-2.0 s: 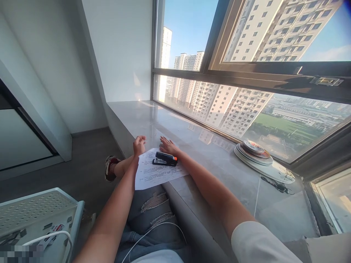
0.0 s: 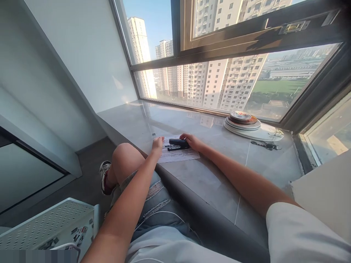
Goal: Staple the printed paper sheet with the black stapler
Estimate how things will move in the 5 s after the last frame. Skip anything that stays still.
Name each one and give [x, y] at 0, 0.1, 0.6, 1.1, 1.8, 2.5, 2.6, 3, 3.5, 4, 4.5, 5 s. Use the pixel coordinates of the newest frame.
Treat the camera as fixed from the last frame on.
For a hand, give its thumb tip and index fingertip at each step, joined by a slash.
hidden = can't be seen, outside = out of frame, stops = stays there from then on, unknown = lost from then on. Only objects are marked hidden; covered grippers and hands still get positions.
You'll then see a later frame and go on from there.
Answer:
black stapler: [178, 145] [178, 145] [174, 141] [177, 138] [174, 140] [178, 143] [178, 143] [178, 143] [178, 143] [177, 142] [175, 145] [175, 145]
left hand: [161, 138]/[164, 138] [158, 138]/[162, 138] [157, 138]/[161, 137] [160, 141]/[161, 137] [173, 142]/[170, 140] [156, 134]/[157, 134] [152, 133]/[154, 133] [152, 137]/[155, 134] [154, 132]/[156, 131] [164, 141]/[163, 138] [164, 145]/[168, 145] [164, 146]/[168, 146]
right hand: [186, 140]/[180, 140] [185, 138]/[180, 139] [179, 144]/[173, 143] [177, 141]/[178, 137] [174, 146]/[170, 146] [193, 134]/[191, 135] [196, 136]/[194, 137] [200, 135]/[196, 135] [194, 133]/[190, 132] [178, 145]/[174, 138] [177, 147]/[173, 140] [177, 147]/[173, 140]

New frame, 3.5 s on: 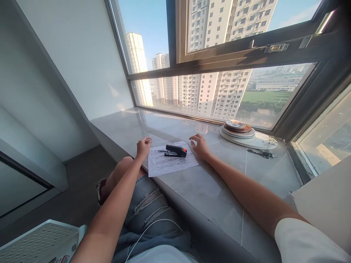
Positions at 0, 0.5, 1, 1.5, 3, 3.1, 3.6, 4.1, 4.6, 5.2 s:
black stapler: [175, 151] [174, 150] [173, 153] [173, 153] [174, 152] [174, 152] [192, 141] [192, 141] [176, 154] [180, 149]
left hand: [151, 140]/[152, 139] [162, 149]/[160, 146] [161, 153]/[165, 153] [161, 155]/[165, 154] [165, 156]/[165, 152] [162, 155]/[163, 150] [161, 155]/[159, 149] [161, 155]/[158, 149] [152, 150]/[157, 146] [149, 154]/[155, 150]
right hand: [191, 141]/[188, 140] [175, 153]/[172, 146] [175, 155]/[170, 148] [175, 155]/[170, 148] [173, 155]/[170, 149] [173, 155]/[171, 148] [194, 142]/[192, 137] [191, 139]/[192, 137] [175, 154]/[177, 150] [193, 144]/[190, 142]

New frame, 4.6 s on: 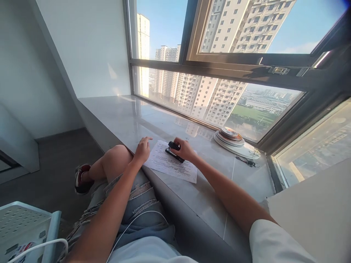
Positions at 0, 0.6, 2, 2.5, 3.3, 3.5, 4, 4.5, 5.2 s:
black stapler: [175, 150] [181, 146] [181, 146] [181, 146] [179, 141] [179, 141] [174, 143] [197, 138] [193, 140]
printed paper sheet: [171, 162] [171, 162] [171, 162] [171, 162] [171, 162] [171, 162] [171, 162] [171, 148] [175, 148]
left hand: [148, 143]/[153, 140] [144, 147]/[150, 143] [154, 146]/[159, 146] [161, 148]/[158, 143] [157, 134]/[154, 132] [149, 134]/[148, 132] [153, 144]/[150, 141] [149, 141]/[148, 137] [149, 140]/[149, 135]
right hand: [170, 150]/[174, 147] [188, 144]/[185, 141] [183, 141]/[180, 142] [185, 135]/[181, 137] [174, 147]/[171, 138] [173, 146]/[171, 138] [171, 147]/[168, 139] [196, 138]/[196, 135] [192, 141]/[189, 137]

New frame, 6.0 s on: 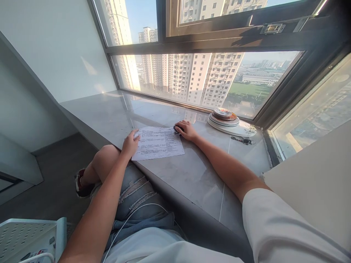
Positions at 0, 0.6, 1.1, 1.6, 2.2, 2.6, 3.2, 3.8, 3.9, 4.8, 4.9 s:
right hand: [175, 127]/[174, 129] [172, 128]/[171, 131] [173, 126]/[174, 132] [171, 126]/[177, 135] [170, 127]/[176, 136] [169, 127]/[175, 136] [169, 128]/[175, 136] [170, 128]/[176, 137] [171, 128]/[176, 137] [170, 129]/[174, 136] [174, 126]/[177, 134]

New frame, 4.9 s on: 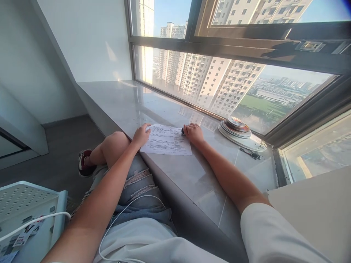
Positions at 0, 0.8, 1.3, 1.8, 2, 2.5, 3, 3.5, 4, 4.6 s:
black stapler: [184, 131] [196, 130] [194, 118] [167, 135] [169, 137] [169, 137] [170, 134] [171, 134] [171, 135] [165, 134]
left hand: [150, 129]/[151, 125] [153, 134]/[155, 133] [155, 135]/[159, 133] [146, 127]/[152, 124] [150, 126]/[155, 125] [150, 127]/[156, 129] [153, 128]/[158, 131] [152, 125]/[157, 131] [149, 122]/[156, 130] [150, 129]/[151, 128]
right hand: [184, 126]/[186, 134] [192, 132]/[194, 128] [189, 119]/[193, 114] [162, 135]/[163, 130] [180, 121]/[173, 128] [180, 121]/[178, 132] [172, 138]/[172, 136] [180, 134]/[172, 132] [171, 137]/[171, 133] [171, 138]/[163, 136]

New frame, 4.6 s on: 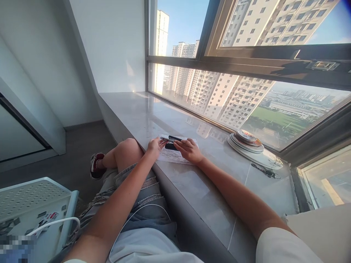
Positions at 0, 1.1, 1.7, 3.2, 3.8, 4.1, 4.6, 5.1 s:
left hand: [160, 137]/[161, 136] [179, 141]/[171, 137] [156, 130]/[158, 130] [147, 128]/[149, 127] [161, 133]/[160, 133] [164, 133]/[163, 135] [168, 140]/[164, 137] [167, 140]/[165, 139]
right hand: [180, 147]/[172, 145] [178, 146]/[175, 145] [197, 134]/[196, 136] [177, 144]/[176, 139] stops

